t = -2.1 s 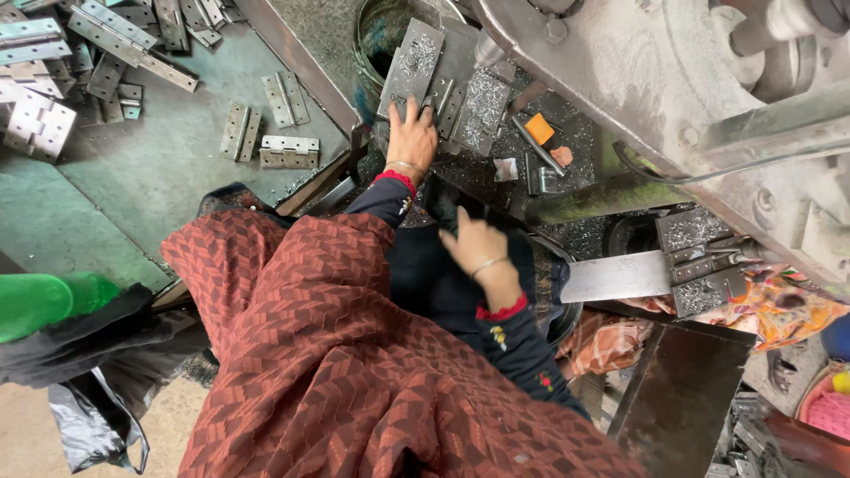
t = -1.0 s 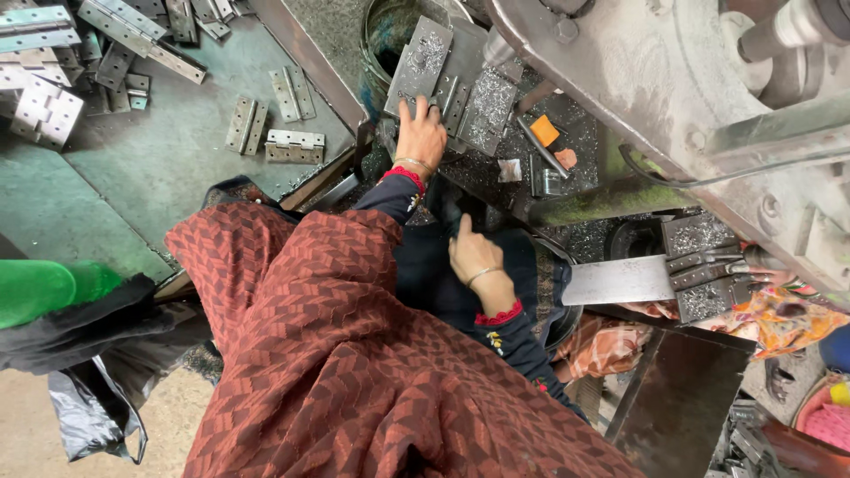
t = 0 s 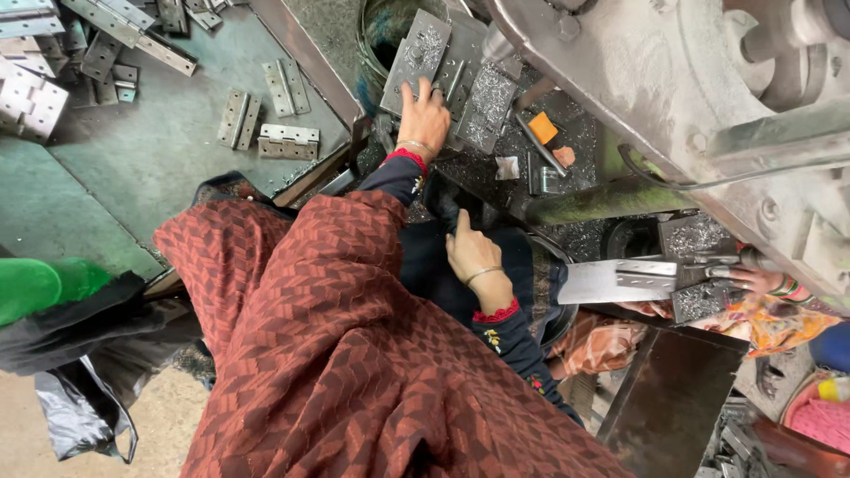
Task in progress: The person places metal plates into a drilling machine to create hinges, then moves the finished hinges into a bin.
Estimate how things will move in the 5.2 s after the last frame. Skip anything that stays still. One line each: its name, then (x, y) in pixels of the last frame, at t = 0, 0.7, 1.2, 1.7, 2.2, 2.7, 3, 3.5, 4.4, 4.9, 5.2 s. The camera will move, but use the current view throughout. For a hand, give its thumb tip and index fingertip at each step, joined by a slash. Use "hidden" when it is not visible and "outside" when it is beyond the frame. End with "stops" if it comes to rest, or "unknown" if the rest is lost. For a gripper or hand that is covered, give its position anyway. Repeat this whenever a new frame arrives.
steel hinge: (454, 84) (456, 72) (454, 66) (456, 64) (456, 64) (456, 64) (456, 64) (456, 64) (462, 49) (461, 48) (467, 36)
steel hinge: (288, 142) (288, 142) (288, 142) (288, 142) (281, 143) (289, 150) (306, 94) (449, 114) (445, 100) (446, 95) (454, 85)
black wrapped lever handle: (448, 208) (429, 227) (431, 220) (443, 208) (433, 207) (438, 208) (441, 209) (447, 215) (447, 208) (437, 216) (428, 223)
left hand: (442, 117)/(436, 114) (443, 101)/(437, 99) (437, 109)/(435, 99) (391, 120)/(391, 101) (294, 149)/(292, 131) (286, 157)/(272, 129) (316, 115)/(297, 99) (444, 164)/(450, 145) (431, 128)/(428, 121) (432, 126)/(429, 120) (439, 115)/(436, 110)
right hand: (448, 241)/(466, 214) (429, 258)/(451, 228) (435, 253)/(455, 224) (450, 247)/(465, 216) (446, 240)/(459, 208) (446, 241)/(459, 208) (446, 245)/(460, 211) (447, 245)/(462, 210) (448, 239)/(464, 205) (441, 251)/(459, 217) (432, 257)/(453, 224)

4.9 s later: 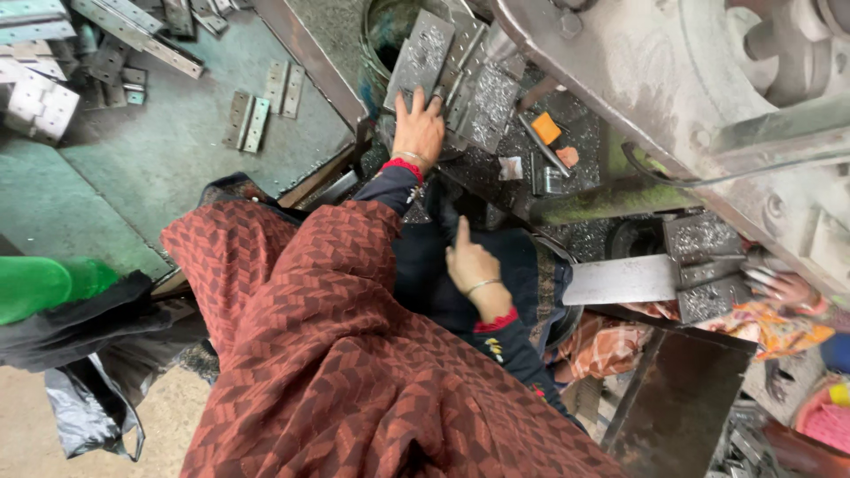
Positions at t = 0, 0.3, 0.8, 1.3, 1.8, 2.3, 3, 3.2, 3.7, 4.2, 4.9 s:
steel hinge: (470, 46) (476, 34) (480, 22) hidden hidden hidden hidden hidden hidden hidden hidden
steel hinge: (454, 93) (462, 83) (470, 72) (465, 61) (459, 71) (442, 129) (461, 125) (455, 111) (455, 99) (460, 78) (461, 68)
left hand: (440, 124)/(437, 118) (447, 113)/(444, 109) (450, 99)/(448, 93) (448, 97)/(446, 88) (444, 114)/(441, 103) (425, 156)/(426, 145) (426, 112)/(417, 92) (439, 134)/(433, 116) (442, 124)/(437, 117) (443, 108)/(440, 101) (441, 109)/(441, 95)
right hand: (448, 249)/(466, 215) (439, 255)/(461, 222) (445, 249)/(464, 216) (448, 240)/(465, 204) (451, 233)/(465, 199) (445, 240)/(463, 206) (479, 139)/(484, 134) (456, 149)/(457, 138) (439, 250)/(459, 222) (436, 258)/(459, 224) (450, 246)/(469, 211)

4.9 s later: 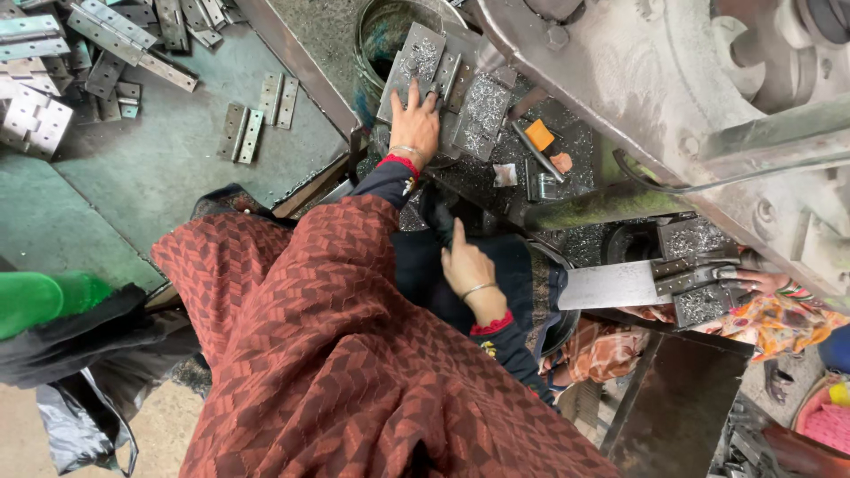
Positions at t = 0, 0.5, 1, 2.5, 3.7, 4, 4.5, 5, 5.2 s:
steel hinge with bluish leaf: (240, 134) (240, 134) (235, 141) (441, 117) (443, 85) (445, 83) (450, 78) (455, 66) (447, 94)
black wrapped lever handle: (441, 220) (422, 227) (432, 228) (441, 215) (419, 226) (433, 213) (435, 212) (428, 214) (434, 207)
left hand: (433, 121)/(433, 108) (428, 110)/(428, 94) (245, 152)/(226, 137) (433, 142)/(429, 137) (429, 117)/(426, 113) (425, 116)/(425, 110) (430, 117)/(428, 111) (436, 113)/(435, 98) (428, 139)/(426, 126)
right hand: (442, 255)/(460, 220) (428, 268)/(447, 233) (444, 259)/(456, 224) (440, 247)/(454, 212) (425, 259)/(441, 221) (436, 248)/(450, 210) (437, 250)/(451, 209) (435, 255)/(449, 211) (441, 241)/(451, 203)

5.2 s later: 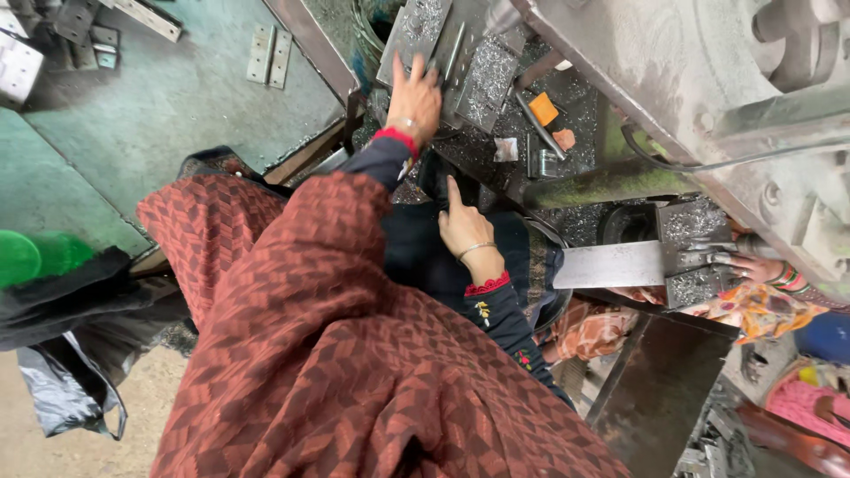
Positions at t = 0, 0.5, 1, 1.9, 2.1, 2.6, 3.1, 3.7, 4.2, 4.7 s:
steel hinge with bluish leaf: (454, 56) (443, 98) (475, 114) (443, 77) (441, 80) (438, 66) (445, 71) (448, 59) (457, 43) (463, 29)
black wrapped lever handle: (437, 179) (440, 182) (443, 188) (438, 178) (436, 180) (426, 198) (442, 189) (430, 193) (431, 191) (436, 183)
left hand: (432, 105)/(430, 91) (425, 126)/(423, 116) (438, 109)/(442, 96) (428, 102)/(423, 98) (427, 102)/(424, 98) (433, 96)/(430, 90) (435, 97)/(429, 93) (434, 90)/(431, 84) (440, 71)/(439, 63) (440, 74)/(439, 62)
right hand: (443, 215)/(454, 175) (445, 216)/(459, 173) (484, 135)/(498, 114) (431, 214)/(451, 172) (432, 217)/(452, 174) (432, 232)/(454, 194) (441, 222)/(459, 187) (434, 234)/(452, 194) (436, 234)/(451, 192) (442, 224)/(454, 182)

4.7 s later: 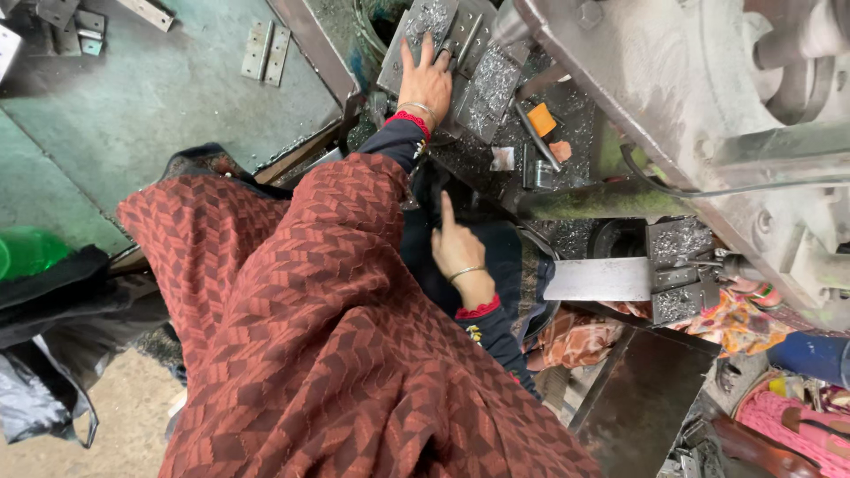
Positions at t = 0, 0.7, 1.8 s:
steel hinge: (266, 52) (273, 78) (288, 106)
left hand: (440, 84)/(440, 72) (308, 70)/(296, 41) (276, 109)/(252, 76)

